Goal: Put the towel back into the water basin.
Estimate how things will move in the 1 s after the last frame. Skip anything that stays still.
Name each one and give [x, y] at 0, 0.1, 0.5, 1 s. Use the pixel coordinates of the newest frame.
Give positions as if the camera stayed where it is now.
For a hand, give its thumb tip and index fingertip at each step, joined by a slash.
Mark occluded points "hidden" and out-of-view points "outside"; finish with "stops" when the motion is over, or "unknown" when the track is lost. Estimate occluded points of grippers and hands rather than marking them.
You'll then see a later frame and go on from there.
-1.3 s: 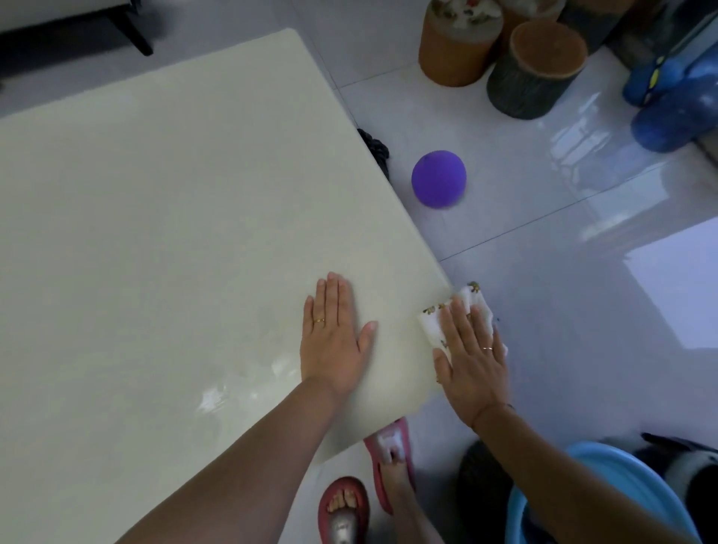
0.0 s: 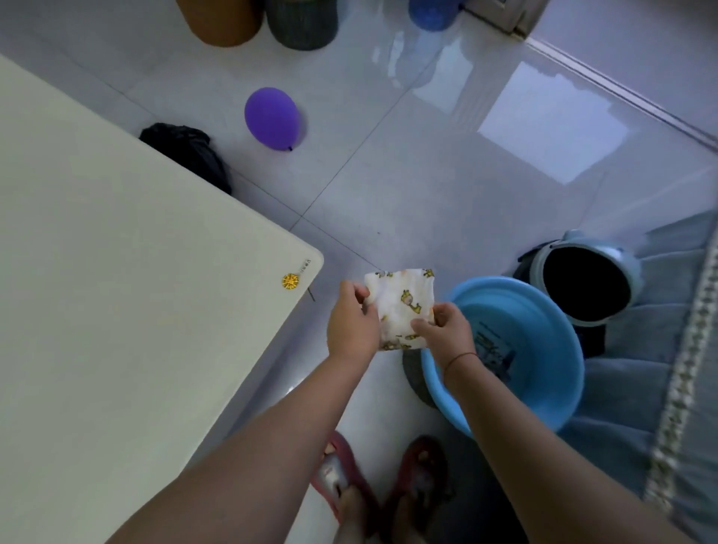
white patterned towel: [401, 308] [422, 320] [477, 394] [481, 427]
left hand: [369, 301]/[366, 295] [390, 308]/[387, 301] [449, 370]/[456, 364] [461, 406]/[467, 389]
right hand: [413, 324]/[419, 313] [436, 337]/[443, 325] [486, 417]/[498, 411] [483, 447]/[499, 450]

